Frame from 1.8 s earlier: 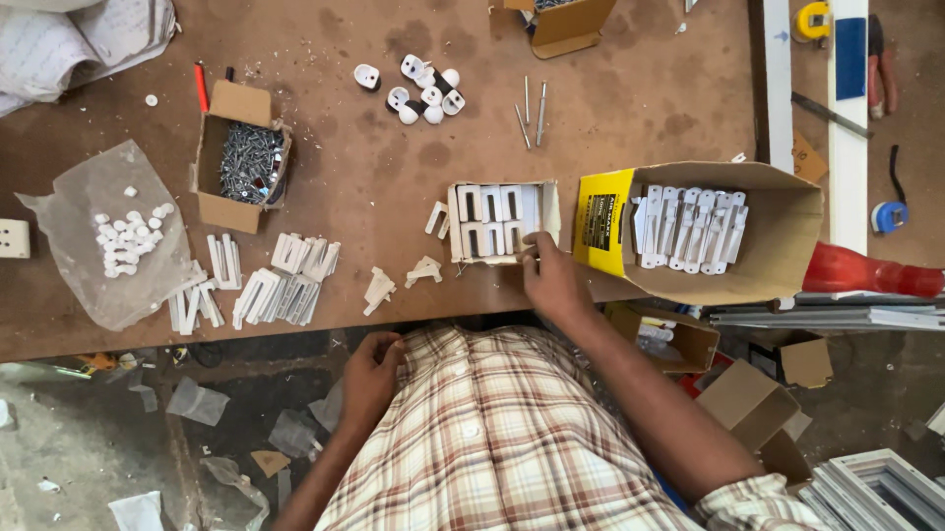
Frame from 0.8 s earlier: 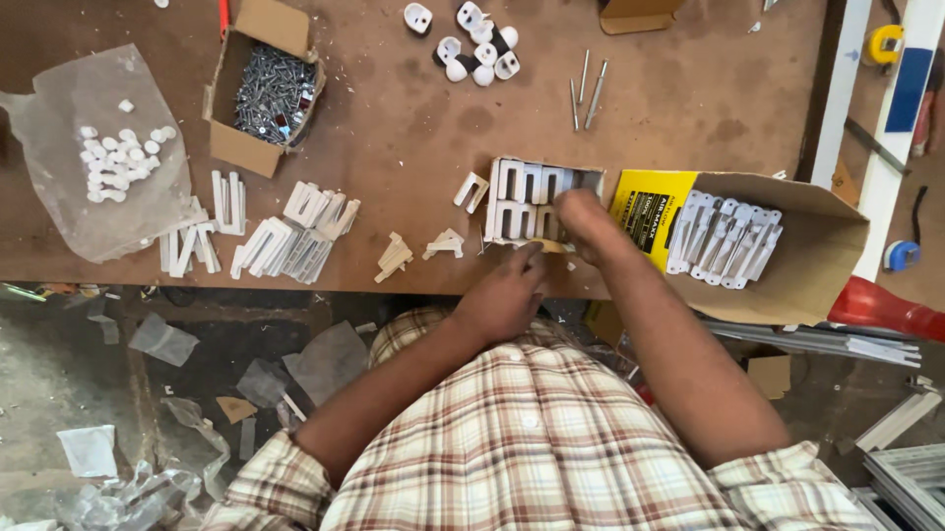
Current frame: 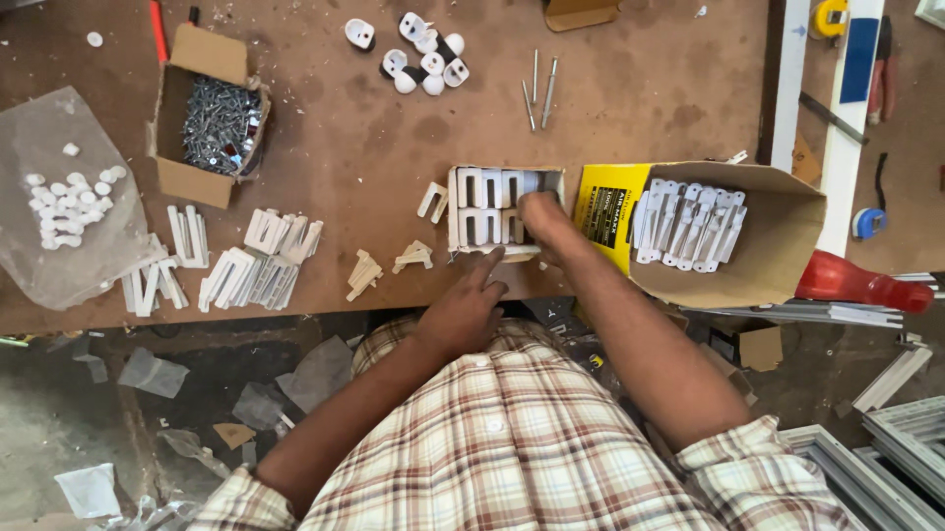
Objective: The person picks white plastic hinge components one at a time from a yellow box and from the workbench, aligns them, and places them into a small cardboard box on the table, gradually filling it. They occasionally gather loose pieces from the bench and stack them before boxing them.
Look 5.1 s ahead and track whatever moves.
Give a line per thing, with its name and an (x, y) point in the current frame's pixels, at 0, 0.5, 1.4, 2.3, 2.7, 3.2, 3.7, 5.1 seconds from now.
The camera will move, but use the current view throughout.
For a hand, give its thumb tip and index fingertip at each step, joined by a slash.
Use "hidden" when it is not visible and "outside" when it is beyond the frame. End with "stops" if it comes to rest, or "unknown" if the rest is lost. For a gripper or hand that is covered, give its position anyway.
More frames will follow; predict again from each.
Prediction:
left hand: (500, 316)/(504, 292) (503, 318)/(505, 294) (447, 311)/(444, 303) (287, 360)/(245, 330) (214, 366)/(169, 345) (226, 437)/(187, 427) (221, 449)/(183, 440) (218, 442)/(192, 431)
right hand: (514, 204)/(511, 214) (514, 199)/(511, 208) (526, 171)/(505, 185) (492, 226)/(509, 190) (305, 275)/(272, 237) (267, 242)/(218, 240) (262, 249)/(218, 238) (259, 242)/(233, 228)

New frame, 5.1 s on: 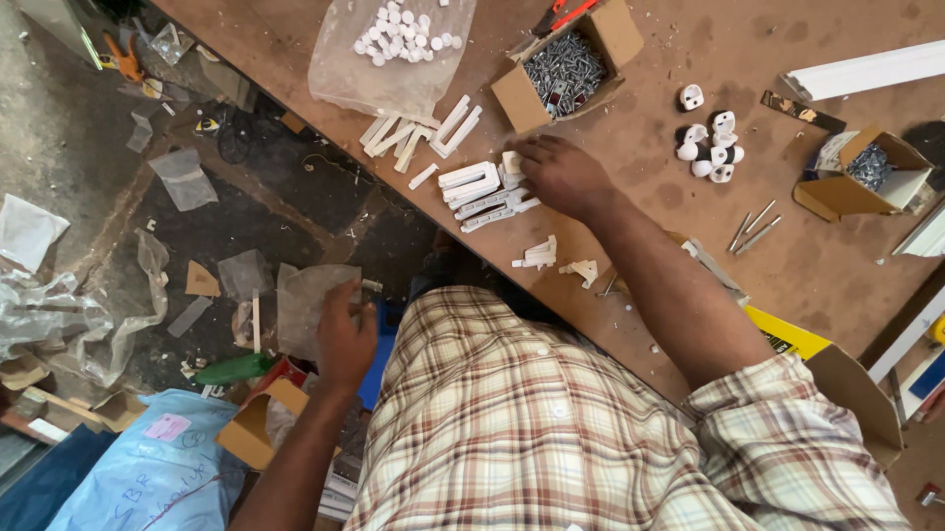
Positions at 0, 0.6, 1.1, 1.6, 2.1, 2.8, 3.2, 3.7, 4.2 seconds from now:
stack of white U-shaped plastic pieces: (512, 164) (514, 168) (516, 166) (603, 181) (588, 268) (704, 334) (705, 342) (697, 334) (707, 317)
left hand: (368, 306)/(357, 282) (371, 304)/(361, 280) (370, 300)/(359, 277) (551, 218)/(547, 188) (594, 259)/(596, 252) (711, 328)/(712, 314) (712, 339)/(711, 318) (707, 323)/(708, 323) (717, 307)/(714, 287)
right hand: (527, 187)/(522, 163) (528, 184)/(506, 155) (528, 185)/(509, 146) (592, 190)/(595, 167) (615, 289)/(614, 269) (714, 359)/(742, 339) (730, 369)/(747, 354) (700, 357)/(700, 351) (705, 329)/(712, 320)

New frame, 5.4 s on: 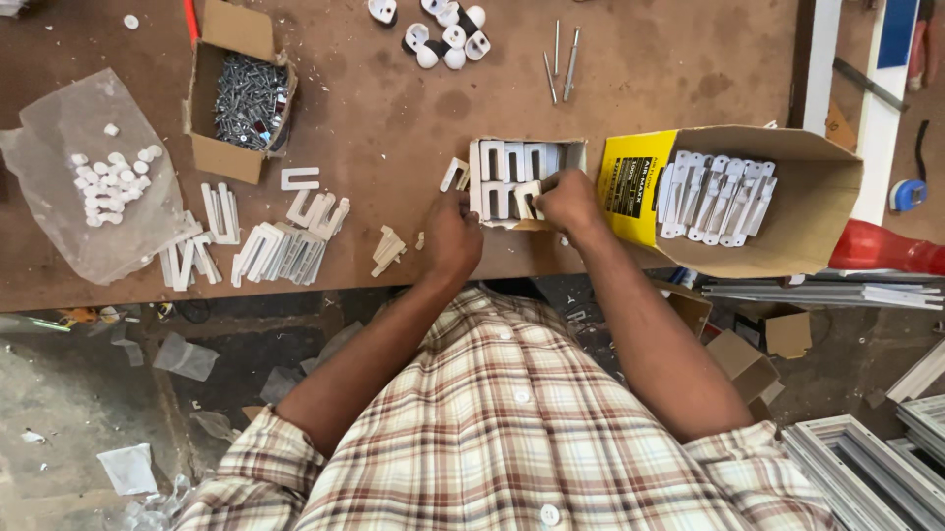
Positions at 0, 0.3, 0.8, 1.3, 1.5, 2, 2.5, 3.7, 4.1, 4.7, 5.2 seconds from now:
left hand: (473, 211)/(470, 195) (473, 211)/(471, 198) (472, 212)/(469, 199) (472, 213)/(469, 200) (473, 212)/(469, 197) (473, 211)/(471, 198) (480, 207)/(473, 193) (268, 364)/(263, 353) (261, 369)/(256, 358) (258, 372)/(253, 361) (271, 367)/(265, 357)
right hand: (533, 201)/(538, 188) (525, 202)/(533, 190) (520, 201)/(527, 190) (527, 194)/(529, 183) (527, 195)/(527, 184) (540, 179)/(544, 150) (539, 186)/(542, 165) (295, 181)/(279, 158) (295, 169)/(271, 147) (300, 195)/(270, 173) (300, 207)/(271, 197)

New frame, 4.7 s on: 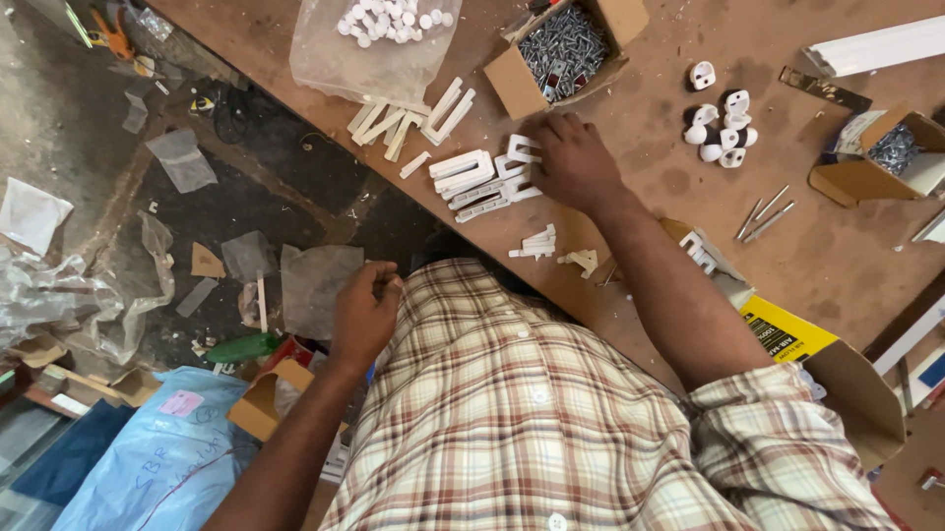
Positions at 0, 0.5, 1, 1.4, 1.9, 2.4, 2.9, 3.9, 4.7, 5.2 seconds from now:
second stack of white U-shaped plastic pieces: (514, 173) (512, 169) (516, 169) (528, 170) (613, 256) (614, 307) (647, 350) (688, 317) (694, 306) (697, 309)
left hand: (397, 281)/(393, 267) (406, 283)/(400, 269) (404, 283)/(398, 270) (408, 280)/(402, 268) (617, 253)/(636, 228) (643, 318)/(647, 291) (667, 349)/(664, 325) (729, 329)/(740, 285) (675, 298)/(680, 272) (673, 299)/(676, 270)
right hand: (538, 171)/(534, 136) (522, 176)/(506, 149) (523, 177)/(512, 150) (528, 181)/(523, 154) (636, 269)/(621, 225) (625, 328)/(654, 295) (653, 383)/(686, 333) (709, 338)/(704, 333) (713, 282)/(719, 279) (719, 286)/(724, 279)

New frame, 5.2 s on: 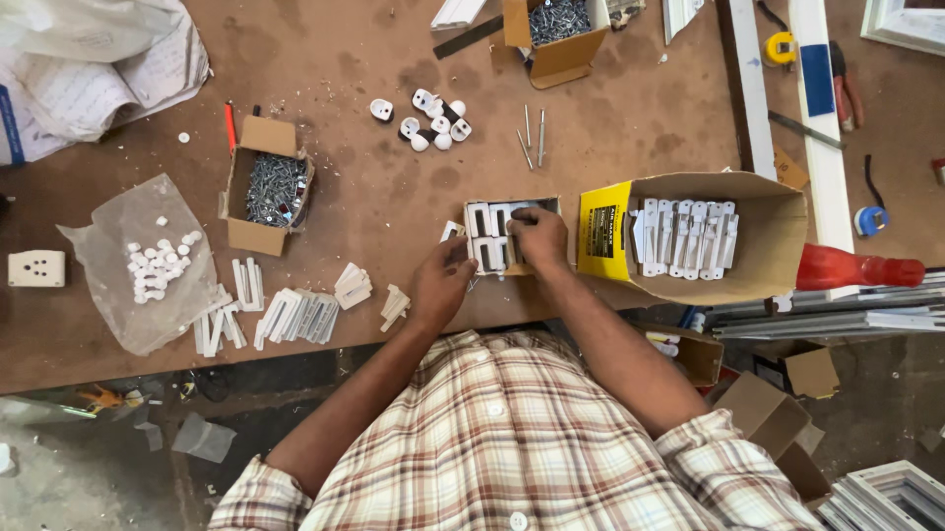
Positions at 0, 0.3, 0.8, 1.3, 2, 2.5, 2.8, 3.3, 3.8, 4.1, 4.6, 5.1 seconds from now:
stack of cream U-shaped plastic pieces: (351, 286) (351, 286) (351, 286) (352, 287) (352, 282) (374, 267) (419, 274) (455, 311) (446, 310) (453, 303) (558, 270) (571, 274)
left hand: (474, 258)/(465, 235) (474, 259)/(467, 236) (411, 340)/(404, 324) (352, 395)/(343, 375) (303, 429)/(298, 414) (303, 325)/(299, 280) (383, 307)/(387, 249) (461, 315)/(465, 281) (453, 290)/(463, 272) (459, 283)/(470, 263) (500, 281)/(501, 257) (513, 293)/(526, 272)
right hand: (504, 216)/(511, 206) (503, 216)/(509, 206) (518, 236)/(517, 226) (354, 316)/(328, 279) (337, 297)/(325, 284) (337, 313)/(327, 283) (387, 307)/(390, 284) (452, 330)/(451, 313) (465, 302)/(463, 318) (482, 293)/(468, 291) (575, 271)/(561, 267) (579, 282)/(574, 276)

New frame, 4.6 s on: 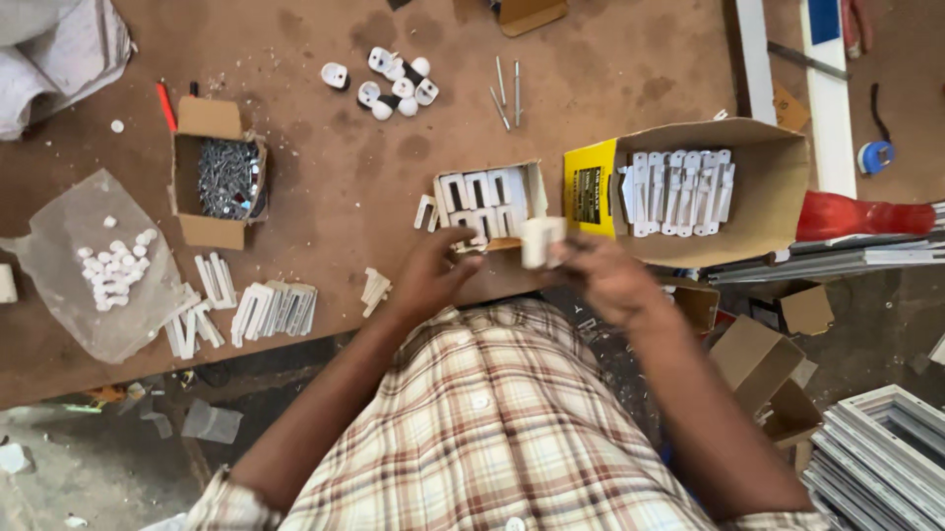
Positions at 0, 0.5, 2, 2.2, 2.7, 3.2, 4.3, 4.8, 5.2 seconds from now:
stack of cream U-shaped plastic pieces: (543, 240) (557, 242) (502, 222) stops
left hand: (479, 262)/(479, 235) (495, 271)/(508, 248) (471, 312)/(483, 280) (472, 312)/(486, 276) (473, 311)/(487, 275) (473, 314)/(483, 284) (479, 314)/(493, 276) (480, 316)/(486, 285) (479, 318)/(484, 288)
right hand: (559, 245)/(544, 240) (564, 254)/(560, 246) (498, 217)/(511, 213) (493, 217)/(504, 214) (503, 221)/(512, 218) (501, 223)/(509, 215) (490, 211)/(487, 211) (492, 193)/(483, 204) (504, 217)/(506, 206)

